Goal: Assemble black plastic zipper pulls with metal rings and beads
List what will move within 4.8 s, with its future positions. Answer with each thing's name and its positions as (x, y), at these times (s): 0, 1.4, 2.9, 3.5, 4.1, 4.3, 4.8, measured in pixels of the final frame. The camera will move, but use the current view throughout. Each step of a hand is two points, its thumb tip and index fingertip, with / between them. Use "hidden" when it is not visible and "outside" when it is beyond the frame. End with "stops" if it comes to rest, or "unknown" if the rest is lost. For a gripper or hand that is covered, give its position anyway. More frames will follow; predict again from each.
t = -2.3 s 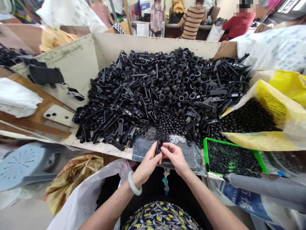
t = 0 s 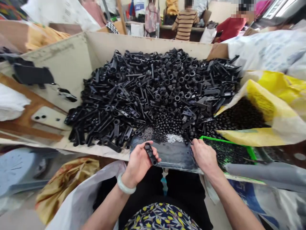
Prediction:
thin metal pick tool: hidden (159, 155) (157, 154) (158, 154) (157, 153) (156, 153) (153, 151)
left hand: (147, 143)/(152, 143) (153, 148)/(154, 145) (153, 145)/(152, 144) (156, 146)/(153, 142) (151, 147)/(152, 141) stops
right hand: (193, 145)/(194, 146) (163, 158)/(157, 157) (160, 154)/(155, 152) (162, 157)/(158, 156) (160, 155)/(154, 154) (160, 156)/(154, 156) (159, 155)/(152, 150)

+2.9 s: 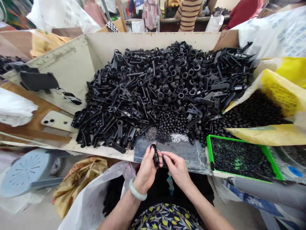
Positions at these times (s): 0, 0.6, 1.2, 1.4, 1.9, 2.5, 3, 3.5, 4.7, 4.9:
black plastic pull body with ring end: (155, 155) (156, 153) (155, 154) (155, 155) (155, 154) (142, 159) (155, 156) (150, 149) (152, 155) (153, 156)
thin metal pick tool: (162, 155) (163, 155) (161, 154) (161, 155) (158, 152) (199, 138) (185, 141) (170, 145) (164, 152) (165, 153)
left hand: (157, 147)/(157, 145) (160, 147)/(158, 142) (155, 148)/(157, 142) (157, 149)/(158, 143) (156, 148)/(155, 142) (151, 154)/(150, 152) (151, 154)/(160, 150) (162, 146)/(163, 148) (164, 152)/(164, 155) (166, 152)/(165, 157)
right hand: (165, 155)/(160, 153) (167, 158)/(163, 157) (165, 156)/(159, 155) (165, 157)/(159, 157) (163, 156)/(157, 151) (204, 146)/(200, 141) (179, 145)/(178, 147) (172, 144)/(171, 144) (167, 154)/(162, 154) (168, 155)/(164, 156)

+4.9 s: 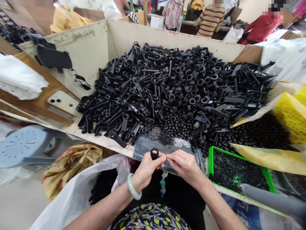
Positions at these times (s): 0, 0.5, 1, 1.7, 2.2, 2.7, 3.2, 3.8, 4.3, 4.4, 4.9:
black plastic pull body with ring end: (155, 157) (157, 159) (155, 159) (157, 162) (160, 157) (159, 158) (158, 158) (157, 156) (157, 156) (157, 156) (155, 164)
left hand: (168, 156)/(166, 160) (170, 159)/(167, 161) (168, 158)/(165, 161) (168, 162)/(169, 156) (164, 155)/(166, 156) (165, 155)/(165, 159) (165, 155)/(164, 159) (162, 158)/(159, 164) (162, 157)/(158, 163) (161, 158)/(159, 163) (160, 166)/(160, 165)
right hand: (170, 159)/(166, 159) (170, 160)/(167, 161) (168, 160)/(167, 162) (172, 154)/(171, 155) (171, 156)/(167, 156) (167, 157)/(162, 152) (168, 159)/(160, 153) (164, 157)/(162, 158) (166, 159)/(163, 160) (166, 159)/(163, 160) (162, 167)/(163, 169)

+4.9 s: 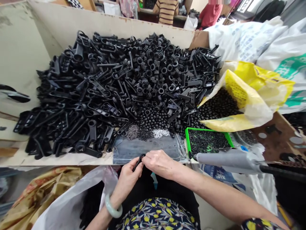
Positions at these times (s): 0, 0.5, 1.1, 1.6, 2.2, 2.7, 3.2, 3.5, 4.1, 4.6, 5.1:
black plastic pull body with ring end: (139, 162) (137, 155) (133, 152) (137, 152) (137, 151) (138, 151) (131, 149) (126, 148) (144, 144) (144, 142) (142, 141)
thin metal pick tool: hidden hidden (166, 156) (143, 151) (143, 151) (144, 151) (145, 153) (162, 144) (169, 142) stops
flat black plastic cover plate: hidden hidden hidden hidden hidden hidden hidden hidden (179, 99) (180, 108) (145, 143)
left hand: (143, 161)/(145, 161) (143, 154)/(144, 154) (137, 152)/(139, 152) (141, 150)/(143, 150) stops
right hand: (146, 162)/(147, 164) (163, 147)/(162, 145) (172, 160)/(170, 160) (153, 155)/(143, 148) (150, 154)/(143, 150) (151, 153)/(144, 150) (152, 154)/(147, 154) (167, 145)/(163, 143) (180, 105)/(178, 102) (180, 111)/(177, 107) (153, 146)/(146, 137)

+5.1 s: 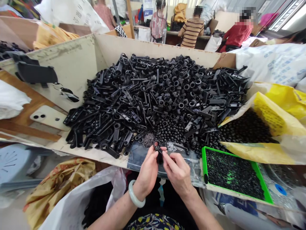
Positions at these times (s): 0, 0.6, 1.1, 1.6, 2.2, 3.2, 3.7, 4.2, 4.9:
black plastic pull body with ring end: (158, 152) (159, 156) (160, 157) (159, 159) (156, 160) (159, 164) (152, 160) (156, 169) (154, 163)
flat black plastic cover plate: (161, 155) (160, 158) (162, 159) (160, 160) (157, 162) (159, 165) (152, 161) (156, 170) (155, 163)
left hand: (159, 151)/(160, 145) (160, 155)/(163, 150) (162, 157)/(164, 151) (164, 160)/(166, 156) (157, 155)/(160, 156) (161, 169)/(167, 161) (155, 163)/(159, 164) (156, 178)/(161, 176) (139, 160)/(141, 148)
right hand: (167, 159)/(163, 150) (162, 166)/(160, 155) (166, 167)/(163, 156) (166, 167)/(161, 161) (166, 171)/(162, 161) (160, 171)/(155, 161) (157, 166)/(157, 154) (150, 173)/(144, 164) (161, 164)/(160, 162)

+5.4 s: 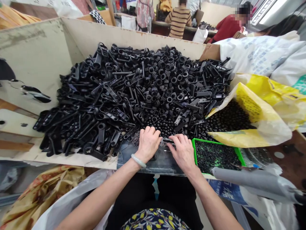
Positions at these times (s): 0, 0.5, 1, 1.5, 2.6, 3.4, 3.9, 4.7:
black plastic pull body with ring end: (154, 156) (154, 156) (148, 157) (149, 160) (149, 161) (149, 161) (152, 161) (154, 161)
flat black plastic cover plate: (154, 156) (154, 156) (148, 157) (149, 160) (149, 161) (149, 161) (152, 161) (154, 161)
left hand: (161, 137)/(160, 136) (161, 136)/(159, 137) (152, 152)/(153, 151) (151, 159)/(152, 154) (151, 162)/(153, 158) (155, 159)/(158, 155) (160, 161)/(163, 158) (160, 160)/(162, 158)
right hand: (168, 142)/(169, 139) (178, 135)/(177, 135) (195, 106)/(202, 97) (183, 100)/(186, 91) (175, 113)/(174, 104) (170, 152)/(165, 148) (171, 147)/(169, 146) (163, 159)/(161, 159)

